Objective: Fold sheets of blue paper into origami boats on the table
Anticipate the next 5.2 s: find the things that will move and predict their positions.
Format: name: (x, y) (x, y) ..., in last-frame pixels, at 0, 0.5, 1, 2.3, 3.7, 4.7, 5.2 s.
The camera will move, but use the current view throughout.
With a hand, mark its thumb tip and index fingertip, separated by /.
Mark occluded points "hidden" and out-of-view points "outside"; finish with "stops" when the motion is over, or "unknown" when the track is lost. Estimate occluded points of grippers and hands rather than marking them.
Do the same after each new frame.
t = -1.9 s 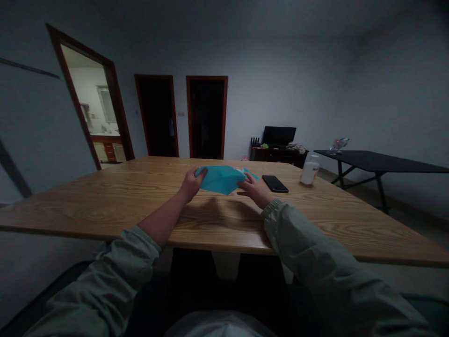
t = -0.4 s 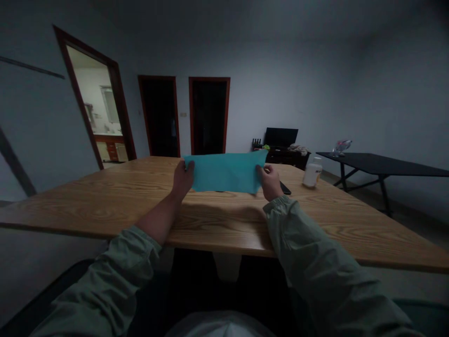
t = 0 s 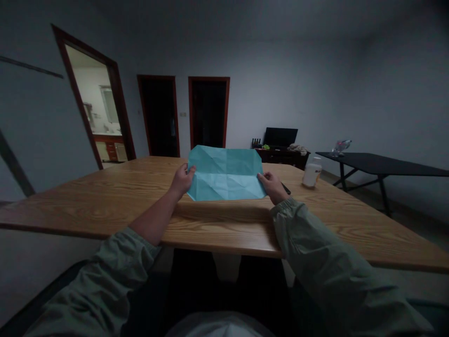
light blue paper sheet: (226, 174) (226, 196) (230, 210) stops
darker blue origami paper: hidden (223, 179) (223, 179) (233, 173) stops
left hand: (196, 167)/(195, 171) (199, 199)/(197, 200) (222, 195)/(220, 189) (224, 180)/(224, 178) (228, 171)/(225, 174) (226, 180)/(229, 172) (226, 168)/(224, 169)
right hand: (257, 173)/(263, 178) (256, 197)/(259, 199) (238, 198)/(239, 195) (252, 172)/(249, 170) (233, 177)/(235, 183) (239, 179)/(241, 168) (236, 186)/(236, 167)

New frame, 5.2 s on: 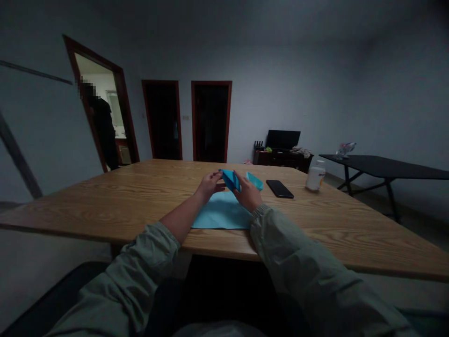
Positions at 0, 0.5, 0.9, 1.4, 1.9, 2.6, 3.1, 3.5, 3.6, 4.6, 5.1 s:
darker blue origami paper: (231, 181) (232, 188) (228, 185) (229, 181) (227, 196) (227, 198) (228, 182) (217, 175) (217, 175) (224, 211) (221, 204)
left hand: (224, 173)/(223, 173) (233, 190)/(228, 182) (222, 181)/(219, 180) (219, 180)/(219, 175) (219, 195)/(218, 191) (224, 206)/(224, 200) (215, 173)/(212, 174) unknown
right hand: (235, 190)/(234, 172) (231, 190)/(230, 178) (232, 186)/(234, 176) (241, 182)/(242, 170) (241, 200)/(237, 195) (233, 202)/(234, 200) (240, 180)/(247, 167) (243, 176)/(242, 178) (244, 175)/(243, 177) (245, 183)/(252, 184) (254, 202)/(258, 190)

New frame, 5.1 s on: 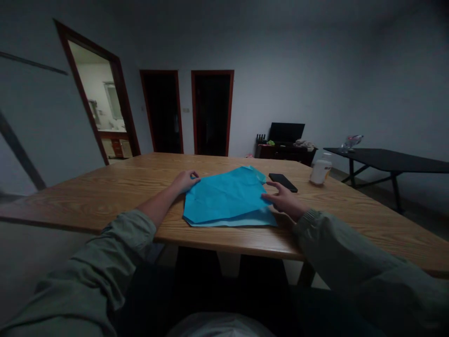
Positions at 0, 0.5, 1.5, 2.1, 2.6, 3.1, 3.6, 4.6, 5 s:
darker blue origami paper: (226, 197) (233, 208) (231, 202) stops
light blue origami paper: (258, 174) (258, 179) (256, 169) (238, 163) (235, 160) (242, 159) (243, 159) (236, 167) (234, 169)
left hand: (201, 180)/(199, 179) (225, 196)/(221, 188) unknown
right hand: (261, 194)/(265, 182) (254, 189)/(250, 190) (261, 180)/(261, 179) (245, 165)/(247, 155) (247, 162)/(243, 160) (248, 164)/(246, 158) (246, 167)/(245, 163) (242, 170)/(242, 177) (236, 184)/(236, 167)

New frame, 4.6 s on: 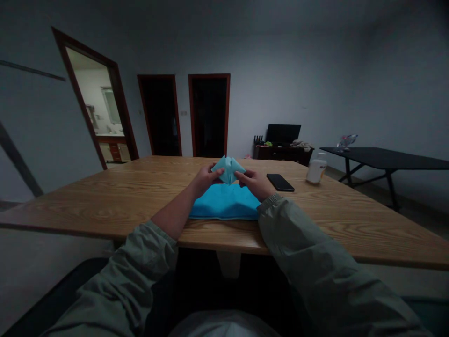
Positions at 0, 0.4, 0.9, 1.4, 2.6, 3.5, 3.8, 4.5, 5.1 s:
light blue origami paper: (228, 169) (226, 172) (231, 174) (230, 172) (234, 173) (231, 169) (229, 172) (229, 191) (228, 177)
left hand: (225, 169)/(224, 169) (226, 167)/(227, 171) (231, 178)/(232, 173) (226, 169)/(228, 169) (231, 180)/(227, 172) (231, 176)/(231, 172) (216, 170)/(220, 165) (223, 199)/(225, 189) (226, 175)/(224, 174)
right hand: (236, 172)/(237, 178) (231, 185)/(231, 169) (236, 178)/(240, 163) (234, 182)/(229, 168) (234, 181)/(242, 165) (235, 177)/(239, 179) (244, 175)/(244, 173) (236, 199)/(234, 192) (243, 170)/(249, 160)

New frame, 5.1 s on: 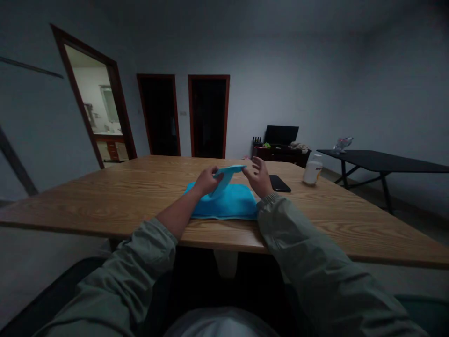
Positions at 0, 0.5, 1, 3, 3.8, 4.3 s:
light blue origami paper: (227, 177) (225, 171) (229, 169) (222, 199) (224, 199) (224, 195)
left hand: (224, 175)/(223, 173) (225, 169)/(226, 171) (211, 164)/(211, 165) (223, 184)/(222, 181) (206, 187)/(197, 181) (216, 209)/(220, 193)
right hand: (241, 170)/(247, 160) (230, 176)/(230, 172) (251, 169)/(253, 170) (230, 182)/(233, 177) (244, 187)/(251, 183) (244, 196)/(242, 189)

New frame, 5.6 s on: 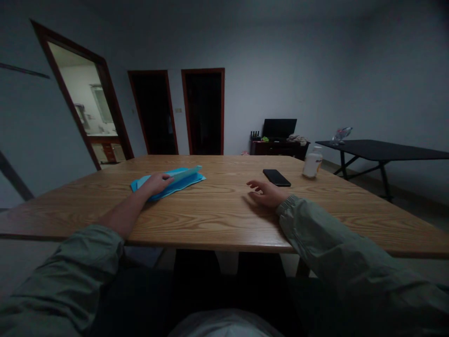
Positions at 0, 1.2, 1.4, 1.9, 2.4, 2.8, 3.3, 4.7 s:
light blue paper sheet: (172, 190) (149, 205) stops
darker blue origami paper: (170, 185) (159, 187) stops
light blue origami paper: (172, 178) (225, 198) (223, 197) (224, 185) (226, 195) (224, 194) (223, 209) (221, 185)
left hand: (174, 179)/(173, 180) (213, 182)/(211, 183) (217, 189)/(210, 176) (214, 178)/(210, 171) (211, 178)/(213, 175) (215, 189)/(215, 181) (233, 218)/(235, 198) (208, 173)/(208, 175)
right hand: (250, 193)/(247, 186) (230, 204)/(228, 194) (227, 203)/(227, 190) (237, 187)/(235, 181) (241, 185)/(238, 185) (238, 186)/(237, 183) (233, 195)/(234, 192) (240, 183)/(241, 181)

